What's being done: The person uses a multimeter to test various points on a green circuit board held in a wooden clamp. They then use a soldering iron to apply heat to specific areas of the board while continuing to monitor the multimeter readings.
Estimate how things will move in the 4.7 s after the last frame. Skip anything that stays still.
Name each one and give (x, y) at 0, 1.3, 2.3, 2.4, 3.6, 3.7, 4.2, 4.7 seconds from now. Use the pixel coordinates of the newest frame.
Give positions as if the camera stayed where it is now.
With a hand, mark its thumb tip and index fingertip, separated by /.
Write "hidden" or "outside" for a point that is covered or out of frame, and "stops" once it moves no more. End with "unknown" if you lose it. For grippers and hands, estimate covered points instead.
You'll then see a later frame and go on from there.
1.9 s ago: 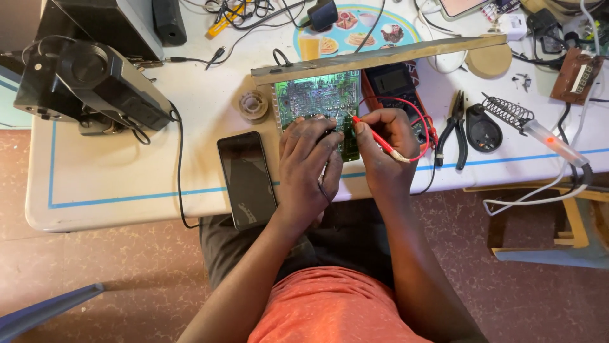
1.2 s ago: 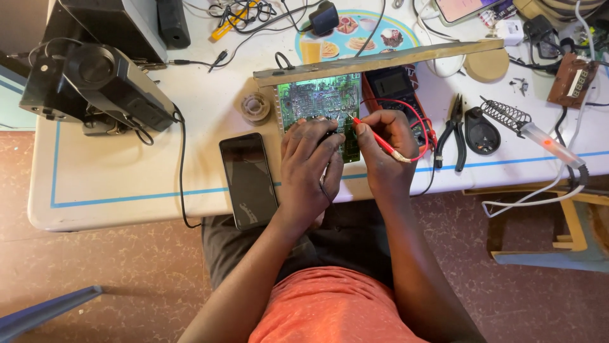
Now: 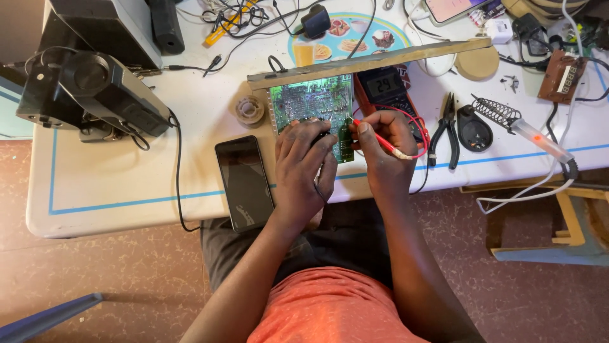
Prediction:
red multimeter probe: (381, 140) (378, 149) (382, 147) (382, 146) (383, 146) (383, 146) (385, 152) (384, 152)
black multimeter probe: (319, 138) (318, 140) (318, 153) (321, 164) (326, 160) (327, 160) (326, 162) (330, 165)
left hand: (328, 146)/(339, 138) (325, 147)/(340, 138) (326, 147)/(340, 140) (330, 150)/(345, 144) (340, 147)/(348, 139) (340, 147)/(348, 139) (341, 148)/(348, 138) (345, 150)/(351, 140)
right hand: (364, 123)/(365, 122) (361, 132)/(364, 131) (366, 132)/(368, 132) (366, 131)/(368, 132) (366, 130)/(367, 129) (367, 130)/(368, 129) (368, 137)/(369, 137) (368, 138)/(370, 138)

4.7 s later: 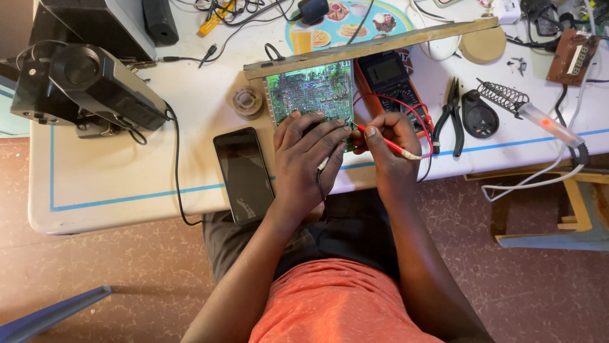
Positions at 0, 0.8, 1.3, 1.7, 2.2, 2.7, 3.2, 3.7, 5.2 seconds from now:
red multimeter probe: (385, 141) (386, 141) (388, 140) (388, 140) (388, 138) (389, 138) (390, 133) (391, 139) (331, 138)
black multimeter probe: (329, 155) (329, 154) (328, 154) (327, 155) (328, 156) (328, 156) (328, 157) (283, 169) (258, 164)
left hand: (345, 140)/(351, 129) (345, 139)/(353, 129) (346, 139)/(352, 129) (345, 141)/(350, 132) (345, 141)/(351, 133) (345, 142)/(350, 132) (345, 142)/(350, 133) (298, 155)/(302, 143) (273, 154)/(275, 136)
right hand: (369, 126)/(371, 126) (372, 125)/(372, 126) (374, 126)/(373, 124) (372, 124)/(373, 123) (372, 123)/(372, 121) (372, 120)/(372, 121) (370, 118)/(372, 120) (371, 128)/(374, 118) (319, 132)/(316, 125)

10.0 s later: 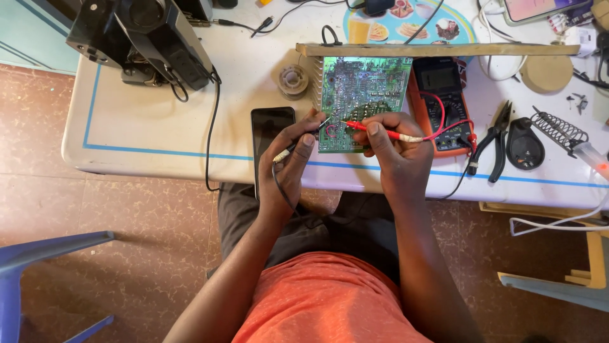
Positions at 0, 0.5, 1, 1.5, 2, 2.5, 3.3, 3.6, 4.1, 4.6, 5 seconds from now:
black multimeter probe: (298, 142) (298, 147) (299, 145) (295, 146) (309, 165) (310, 168) (311, 167) (306, 166) (305, 161) (306, 163) (297, 159)
left hand: (312, 135)/(322, 122) (318, 139)/(324, 127) (315, 140)/(315, 127) (310, 141)/(311, 129) (329, 159)/(329, 147) (328, 163)/(330, 149) (329, 161)/(331, 150) (325, 160)/(327, 149) (322, 157)/(324, 146) (324, 158)/(325, 145) (316, 152)/(317, 141)

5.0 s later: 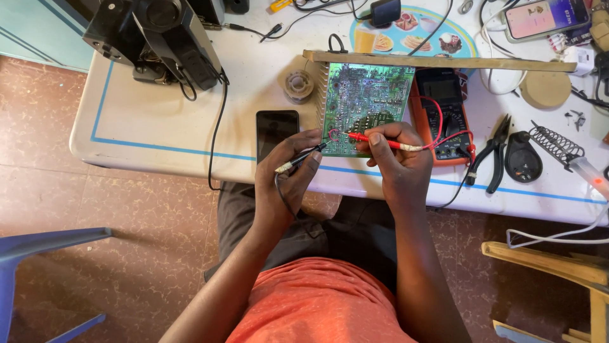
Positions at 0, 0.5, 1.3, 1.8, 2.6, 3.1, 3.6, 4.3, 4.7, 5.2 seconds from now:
red multimeter probe: (383, 142) (380, 141) (376, 142) (376, 143) (374, 148) (372, 149) (380, 149) (377, 158) (376, 157) (371, 150)
left hand: (318, 152)/(320, 142) (318, 152)/(320, 140) (319, 153)/(319, 140) (318, 151)/(318, 138) (322, 150)/(322, 136) (320, 151)/(319, 137) (316, 146)/(320, 129) (313, 146)/(322, 128) (310, 148)/(317, 129) (318, 150)/(315, 142)
right hand: (373, 135)/(367, 134) (370, 132)/(364, 133) (365, 134)/(359, 135) (364, 136)/(359, 136) (359, 139)/(355, 136) (360, 140)/(356, 138) (372, 140)/(365, 138) (363, 153)/(362, 148) (363, 152)/(361, 146) (360, 142)/(355, 136)

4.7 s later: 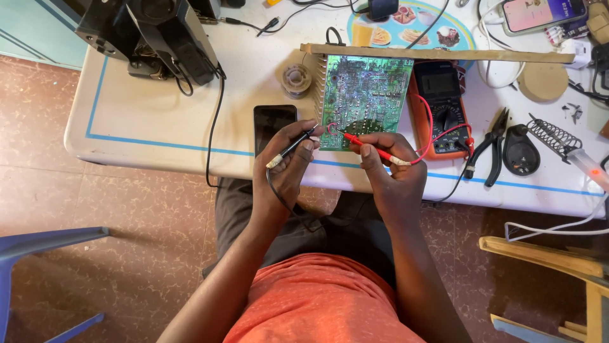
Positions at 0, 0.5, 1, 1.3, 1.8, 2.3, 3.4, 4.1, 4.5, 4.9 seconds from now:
red multimeter probe: (376, 151) (371, 143) (370, 145) (372, 147) (374, 166) (377, 162) (378, 155) (381, 149) stops
black multimeter probe: (289, 149) (295, 156) (296, 150) (296, 155) (306, 171) (311, 166) (306, 168) (316, 171) (320, 176) (325, 184)
left hand: (309, 142)/(316, 122) (317, 144)/(314, 135) (316, 136)/(312, 127) (315, 142)/(312, 131) (325, 159)/(320, 148) (331, 156)/(329, 146) (327, 159)/(325, 148) (333, 163)/(333, 153) (339, 169)/(338, 159) (339, 174)/(337, 169)
right hand: (363, 146)/(361, 140) (360, 135)/(355, 130) (360, 137)/(352, 131) (361, 138)/(352, 135) (360, 162)/(358, 155) (370, 157)/(364, 147) (371, 147)/(364, 143) (373, 140)/(366, 138) (374, 139)/(366, 139) (377, 145)/(369, 144)

